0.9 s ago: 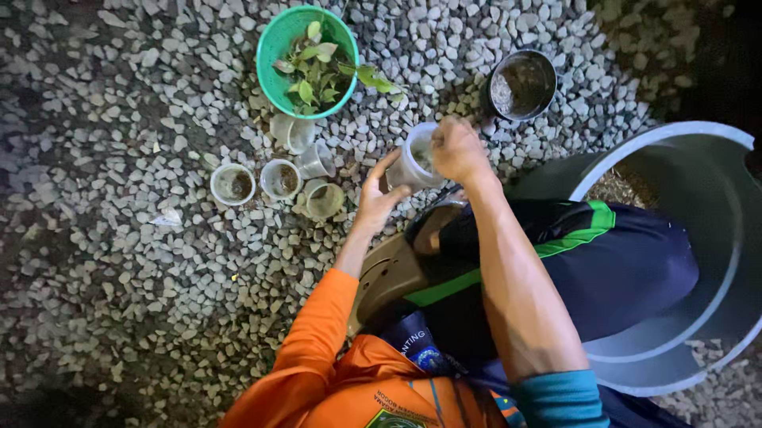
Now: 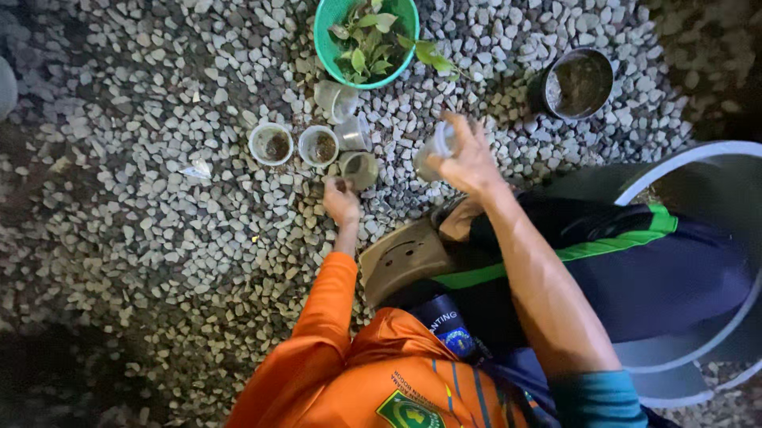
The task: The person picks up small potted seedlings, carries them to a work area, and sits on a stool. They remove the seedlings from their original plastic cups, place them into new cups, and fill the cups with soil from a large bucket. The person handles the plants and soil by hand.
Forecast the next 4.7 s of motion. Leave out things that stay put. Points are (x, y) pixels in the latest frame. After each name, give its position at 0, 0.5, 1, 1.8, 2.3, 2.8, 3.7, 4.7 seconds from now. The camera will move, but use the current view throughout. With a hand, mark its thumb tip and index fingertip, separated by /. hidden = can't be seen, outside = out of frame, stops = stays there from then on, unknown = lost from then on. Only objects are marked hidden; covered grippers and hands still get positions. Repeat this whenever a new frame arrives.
stack of clear plastic cups: (437, 151) (446, 140) (440, 148) (441, 148) (438, 149) (445, 125) (429, 142) (421, 146)
soil-stained clear plastic cup: (358, 170) (424, 155) hidden hidden hidden hidden hidden hidden
clear plastic cup: (352, 133) (352, 133) (358, 132) (381, 152) hidden hidden hidden hidden
clear plastic cup with soil residue: (318, 145) (318, 145) (318, 145) (318, 145) (319, 156) (411, 139) hidden hidden
clear plastic cup: (337, 100) (337, 100) (337, 100) (337, 100) (337, 100) (337, 100) (338, 117) hidden
left hand: (350, 173)/(342, 174) (401, 149)/(409, 132) (350, 136)/(347, 107) (393, 156)/(358, 127) (308, 151)/(300, 160) (403, 153)/(402, 157) (337, 133)/(319, 99) (297, 157)/(238, 136)
right hand: (435, 160)/(448, 112) (429, 147)/(463, 104) (433, 154)/(456, 111) (435, 158)/(459, 111) (430, 158)/(454, 107) (432, 140)/(465, 84) (425, 151)/(449, 105) (419, 159)/(440, 104)

